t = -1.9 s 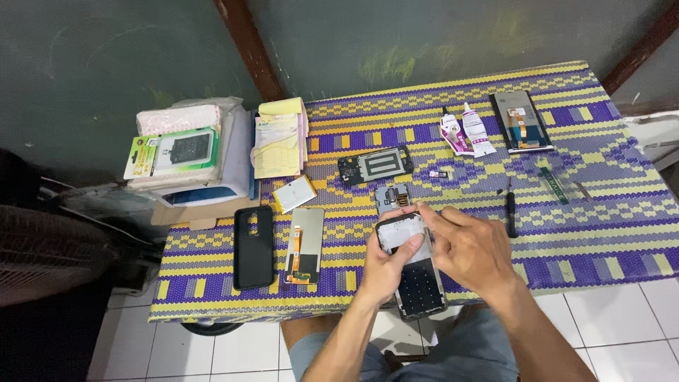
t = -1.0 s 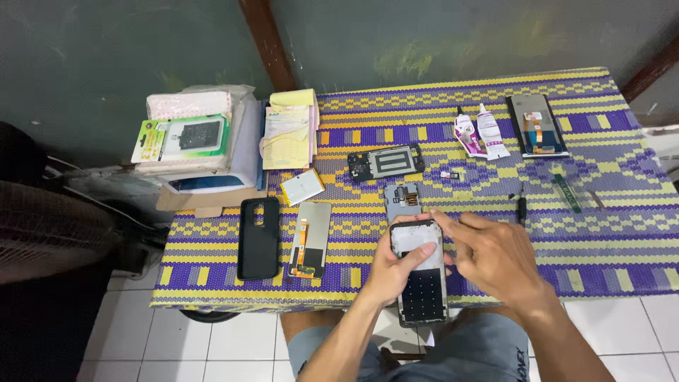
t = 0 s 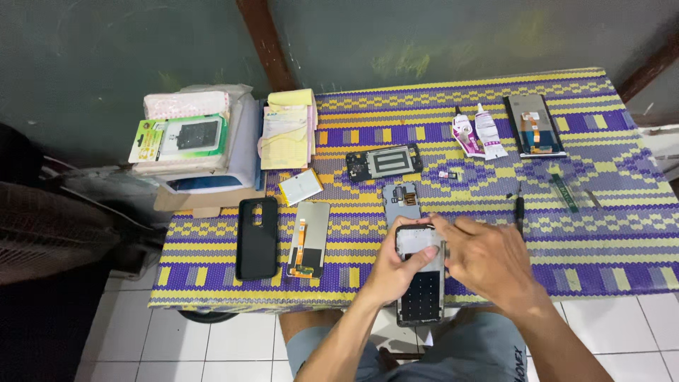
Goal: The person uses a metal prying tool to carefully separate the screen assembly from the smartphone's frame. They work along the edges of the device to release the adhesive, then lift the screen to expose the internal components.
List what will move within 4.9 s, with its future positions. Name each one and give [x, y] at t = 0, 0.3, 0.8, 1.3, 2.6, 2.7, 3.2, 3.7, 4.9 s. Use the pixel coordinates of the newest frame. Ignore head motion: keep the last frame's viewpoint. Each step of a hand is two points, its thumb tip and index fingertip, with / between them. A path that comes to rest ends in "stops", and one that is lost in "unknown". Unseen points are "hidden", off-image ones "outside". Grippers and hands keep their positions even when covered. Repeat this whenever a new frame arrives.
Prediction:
smartphone frame with silver and black plate: [420, 274] [419, 275] [420, 273] [427, 277] [427, 278] [427, 278] [428, 280] [434, 279] [432, 288]
left hand: [439, 253]/[427, 233] [439, 256]/[426, 236] [441, 250]/[428, 235] [442, 258]/[429, 204] [443, 237]/[440, 205] [441, 239]/[440, 208] [438, 237]/[442, 209] [438, 237]/[443, 209] [440, 241]/[454, 210]
right hand: [453, 248]/[433, 226] [460, 242]/[435, 230] [456, 242]/[429, 220] [460, 246]/[431, 222] [457, 250]/[443, 241] [458, 252]/[442, 243] [456, 251]/[434, 237] stops

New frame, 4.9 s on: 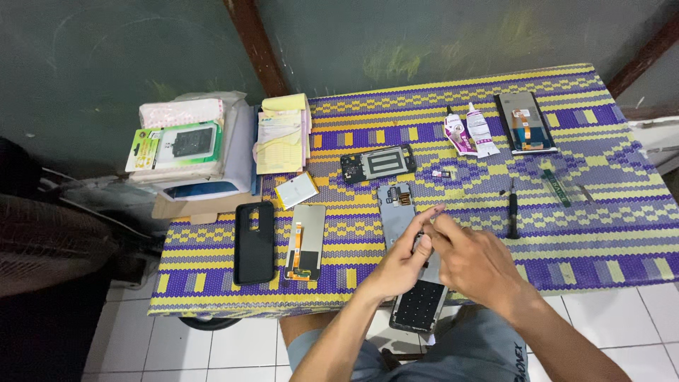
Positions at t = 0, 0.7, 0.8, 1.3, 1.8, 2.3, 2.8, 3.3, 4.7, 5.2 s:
smartphone frame with silver and black plate: [424, 284] [421, 285] [415, 285] [389, 271] [412, 285] [418, 294] [429, 314] [424, 314] [421, 316] [422, 311]
thin metal prying tool: hidden [472, 241] [478, 232] [495, 245] [475, 244] [450, 248] [453, 255] [450, 263] hidden [489, 251]
left hand: [430, 238]/[444, 207] [458, 270]/[438, 209] [456, 267]/[434, 207] [404, 247]/[384, 202] [435, 271]/[418, 212] [441, 284]/[417, 213] [444, 301]/[433, 225] [442, 294]/[432, 218] [443, 297]/[431, 225] [446, 295]/[430, 219]
right hand: [445, 253]/[428, 240] [452, 239]/[431, 237] [457, 233]/[440, 228] [480, 250]/[474, 256] [443, 255]/[437, 234] [418, 253]/[422, 237] [424, 251]/[424, 238] [433, 256]/[415, 233] [441, 254]/[416, 228] [448, 250]/[439, 236]

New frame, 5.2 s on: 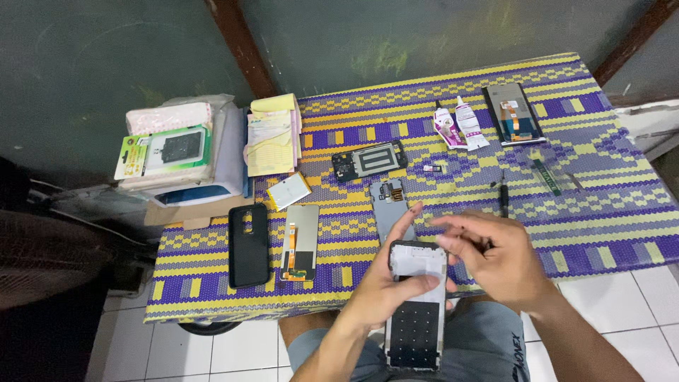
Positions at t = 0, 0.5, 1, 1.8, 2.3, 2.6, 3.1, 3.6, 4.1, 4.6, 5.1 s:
smartphone frame with silver and black plate: [416, 305] [416, 292] [422, 299] [441, 339] [425, 319] [402, 252] [382, 243] [366, 246] [368, 273] [369, 282] [368, 280]
thin metal prying tool: [480, 242] [483, 235] [486, 245] [501, 286] [488, 264] [480, 253] [469, 235] [473, 230] hidden hidden hidden
left hand: [438, 287]/[421, 213] [433, 266]/[418, 211] [435, 273]/[432, 225] [450, 327]/[445, 255] [404, 234]/[466, 249] [408, 250]/[431, 240] [402, 246]/[396, 222] [390, 246]/[370, 220] [405, 263]/[375, 258] [403, 269]/[376, 267] [406, 266]/[377, 263]
right hand: [439, 244]/[430, 229] [457, 227]/[438, 214] [457, 238]/[439, 219] [452, 291]/[450, 262] [426, 258]/[417, 262] [458, 226]/[451, 219] [431, 232]/[433, 246] [452, 227]/[447, 203] [435, 252]/[422, 215] stops

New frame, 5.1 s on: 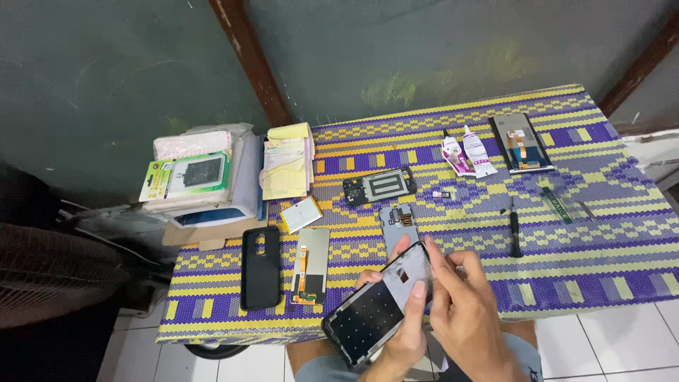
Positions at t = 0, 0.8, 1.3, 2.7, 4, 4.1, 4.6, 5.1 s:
smartphone frame with silver and black plate: [380, 306] [384, 279] [391, 281] [393, 271] [396, 271] [396, 272] [400, 272] [400, 278]
left hand: [417, 293]/[389, 290] [419, 276]/[392, 259] [430, 278]/[401, 263] [430, 280]/[406, 256] [431, 289]/[416, 257] [430, 287]/[410, 259] [434, 291]/[420, 261] [436, 292]/[417, 265]
right hand: [442, 281]/[430, 245] [464, 272]/[440, 232] [466, 266]/[443, 230] [476, 268]/[440, 240] [462, 274]/[438, 253] [457, 277]/[433, 249] [457, 277]/[438, 254] [463, 279]/[438, 260]

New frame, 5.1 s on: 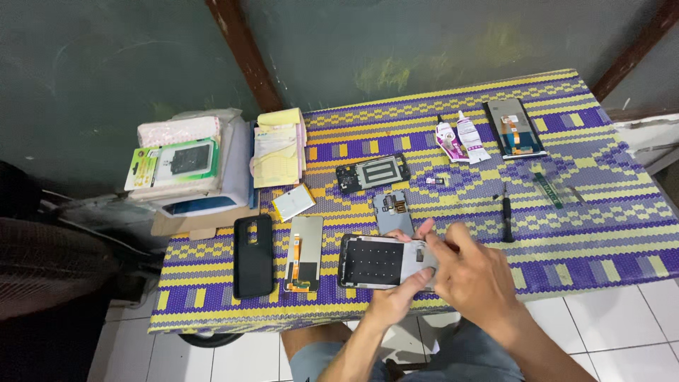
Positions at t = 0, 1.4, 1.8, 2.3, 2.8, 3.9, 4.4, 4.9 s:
smartphone frame with silver and black plate: [393, 263] [401, 264] [402, 263] [401, 263] [404, 264] stops
left hand: [429, 276]/[410, 250] [432, 279]/[420, 241] [431, 281]/[416, 234] [424, 266]/[409, 234] [427, 265]/[410, 232] [427, 267]/[411, 231] [431, 264]/[412, 234] [429, 266]/[407, 226]
right hand: [455, 263]/[431, 245] [439, 275]/[426, 240] [446, 273]/[422, 237] [454, 269]/[427, 234] [447, 260]/[424, 235] [430, 262]/[419, 232] [451, 262]/[425, 237] [437, 263]/[420, 237]

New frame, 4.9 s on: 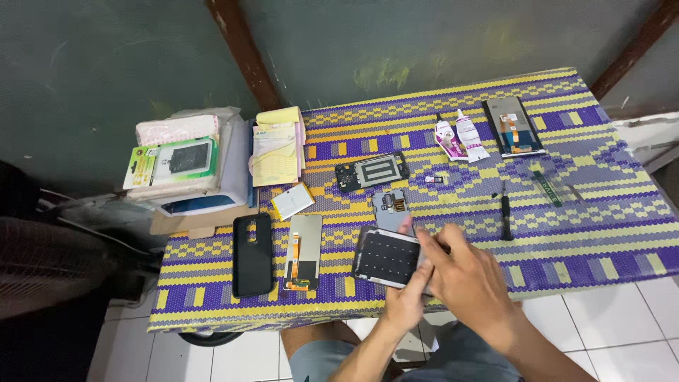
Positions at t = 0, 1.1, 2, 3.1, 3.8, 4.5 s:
smartphone frame with silver and black plate: [408, 262] [419, 264] [419, 263] [419, 265] [431, 266] [420, 269]
left hand: [430, 265]/[407, 224] [420, 260]/[412, 233] [423, 261]/[413, 231] [423, 262]/[412, 231] [424, 262]/[413, 233] [429, 267]/[416, 239]

